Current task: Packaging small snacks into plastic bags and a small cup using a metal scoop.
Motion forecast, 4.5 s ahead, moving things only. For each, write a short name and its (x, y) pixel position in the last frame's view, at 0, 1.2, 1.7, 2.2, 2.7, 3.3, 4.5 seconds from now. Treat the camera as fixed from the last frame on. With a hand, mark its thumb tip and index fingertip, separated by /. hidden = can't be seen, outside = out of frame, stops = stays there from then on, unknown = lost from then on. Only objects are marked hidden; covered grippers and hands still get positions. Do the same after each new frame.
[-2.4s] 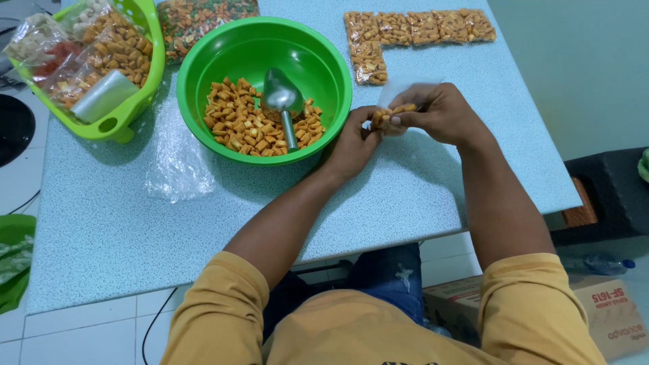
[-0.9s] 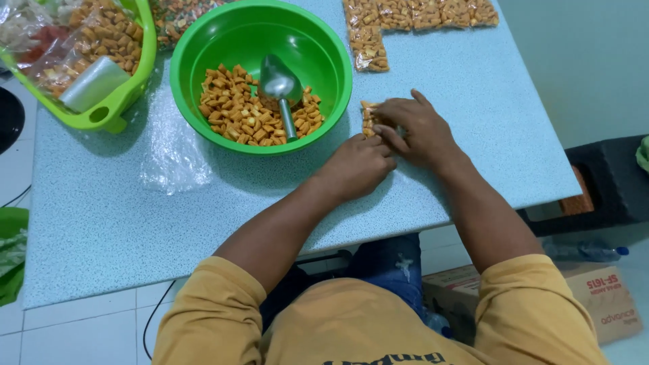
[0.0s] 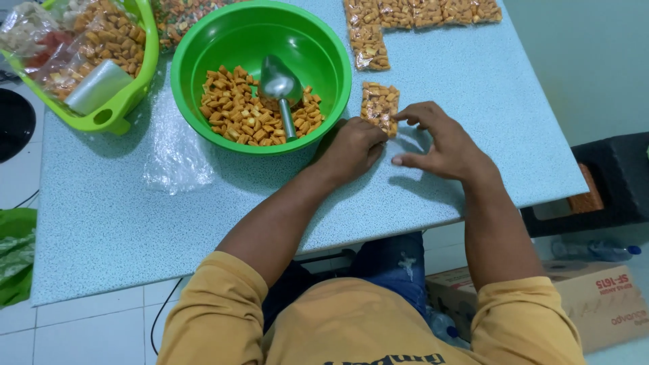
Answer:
small filled snack packet: (379, 107) (378, 110) (380, 108) (381, 113) (382, 121) (380, 124) (383, 129)
left hand: (383, 144)/(388, 143) (375, 135)/(381, 131) (373, 132)/(376, 129) (372, 131)/(375, 116) (370, 135)/(373, 109) (367, 134)/(368, 107) (382, 128)/(378, 123)
right hand: (391, 162)/(395, 119) (410, 127)/(402, 131) (405, 122)/(400, 126) (410, 113)/(402, 121) (401, 115)/(396, 123) (391, 140)/(410, 114) (389, 142)/(389, 138)

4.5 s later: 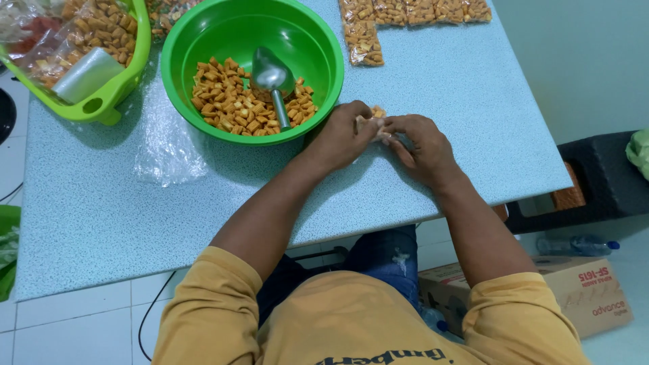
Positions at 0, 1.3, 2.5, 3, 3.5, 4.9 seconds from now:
small filled snack packet: (378, 122) (390, 128) (389, 131) (389, 132) (389, 133) (398, 45)
left hand: (377, 120)/(373, 116) (388, 130)/(390, 124) (389, 133)/(385, 120) (391, 134)/(382, 132) (386, 133)/(379, 104) (384, 125)/(376, 94)
right hand: (384, 135)/(384, 131) (381, 144)/(386, 127) (388, 141)/(396, 105) (387, 145)/(397, 105) (387, 144)/(392, 120) (403, 22)/(405, 30)

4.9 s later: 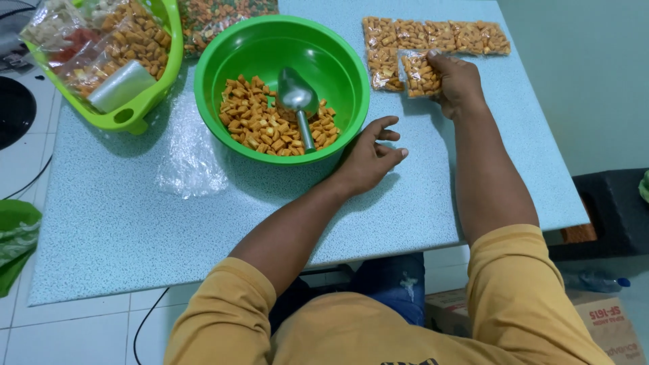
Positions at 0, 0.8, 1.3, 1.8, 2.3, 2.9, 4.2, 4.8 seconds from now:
small filled snack packet: (420, 74) (412, 69) (409, 69) (411, 72) (408, 67) (414, 71) stops
left hand: (404, 152)/(397, 120) (407, 154)/(403, 125) (407, 156)/(406, 129) (408, 157)/(407, 136) (408, 158)/(407, 139) stops
right hand: (427, 53)/(427, 60) (427, 42)/(427, 70) (424, 42)/(425, 52) (425, 53)/(431, 49) (369, 71)/(412, 44) (412, 93)/(415, 70) (433, 47)/(434, 29) (414, 63)/(430, 43)

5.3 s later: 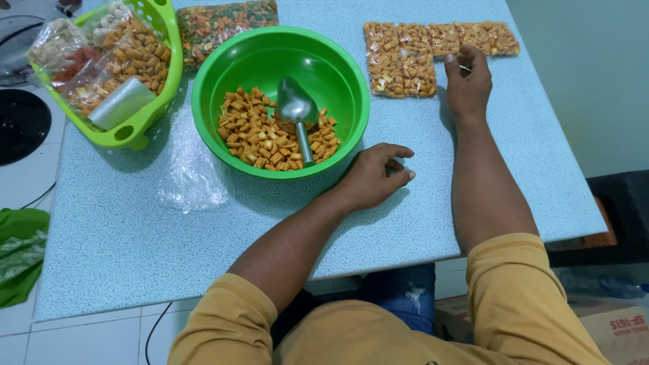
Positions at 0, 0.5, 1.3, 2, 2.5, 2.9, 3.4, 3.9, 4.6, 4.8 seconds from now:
empty clear plastic bag: hidden hidden hidden (188, 205) (189, 228) (283, 214) (356, 259) (353, 261) (341, 222) (329, 212)
left hand: (413, 174)/(413, 154) (413, 181)/(415, 160) (213, 202)/(188, 175) (186, 224)/(185, 217) (192, 226)/(198, 234) (285, 224)/(287, 239) (349, 275)/(324, 231) (342, 252)/(341, 252) (311, 240)/(297, 216) (325, 241)/(310, 223)
right hand: (450, 57)/(460, 48) (456, 55)/(456, 53) (456, 59)/(457, 54) (455, 60)/(455, 54) (439, 43)/(438, 51) (322, 203)/(316, 196) (368, 235)/(366, 249) (368, 229)/(363, 221) (412, 183)/(427, 171) (376, 220)/(380, 211)

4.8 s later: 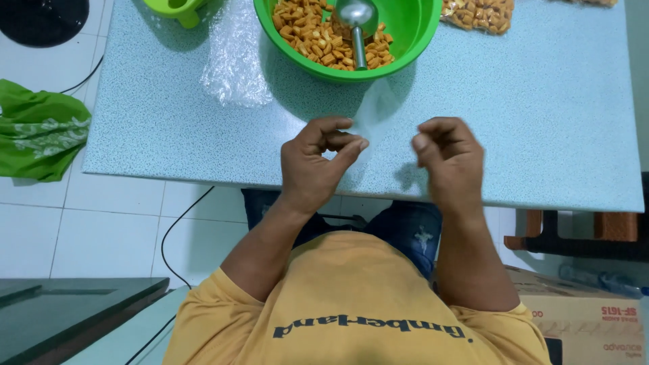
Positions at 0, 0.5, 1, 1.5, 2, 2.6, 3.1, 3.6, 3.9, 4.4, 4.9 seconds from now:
empty clear plastic bag: (373, 114) (382, 143) (383, 142) (379, 148) (382, 143) (373, 138) (374, 141) (376, 149) (373, 142) (383, 155) (385, 164)
left hand: (362, 143)/(351, 123) (378, 157)/(371, 155) (371, 145)/(372, 143) (384, 164)/(374, 132) (371, 147)/(370, 148) (372, 143)/(365, 126) (385, 155)/(368, 131) (356, 152)/(364, 137) (355, 147)/(364, 122) (375, 166)/(382, 119) (363, 163)/(371, 160)
right hand: (415, 136)/(420, 129) (390, 152)/(397, 155) (384, 174)/(395, 155) (391, 151)/(392, 142) (388, 140)/(391, 135) (385, 148)/(396, 128) (391, 143)/(393, 145) (394, 144)/(399, 144) (378, 169)/(371, 158) (399, 155)/(394, 154) (408, 156)/(390, 146)

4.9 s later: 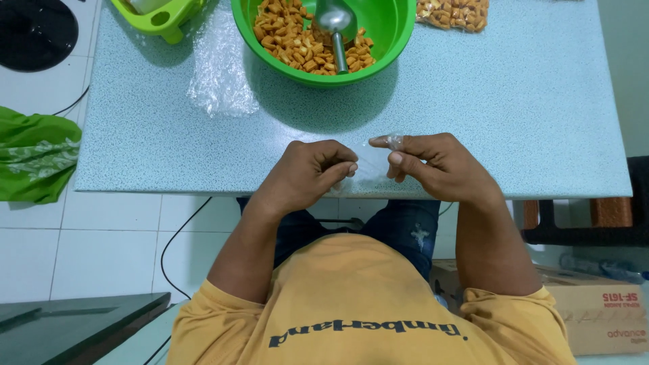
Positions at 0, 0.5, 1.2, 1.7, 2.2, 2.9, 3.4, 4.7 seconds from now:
empty clear plastic bag: (371, 162) (366, 171) (360, 157) (360, 153) (356, 156) (357, 153) (359, 154) (343, 136)
metal scoop: (335, 19) (335, 19) (335, 19) (335, 19) (335, 19) (335, 19) (363, 1) outside
green bowl of snacks: (323, 22) (323, 22) (323, 22) (323, 22) (321, 20) (361, 33) stops
left hand: (350, 163)/(358, 159) (357, 191)/(360, 141) (358, 149)/(366, 134) (359, 149)/(366, 135) (360, 158)/(364, 144) (358, 154)/(363, 147) (359, 156)/(364, 148) (347, 143)/(349, 134)
right hand: (393, 154)/(376, 145) (375, 177)/(362, 157) (368, 157)/(363, 163) (376, 146)/(362, 134) (364, 90)/(352, 59) (391, 77)/(361, 64) outside outside

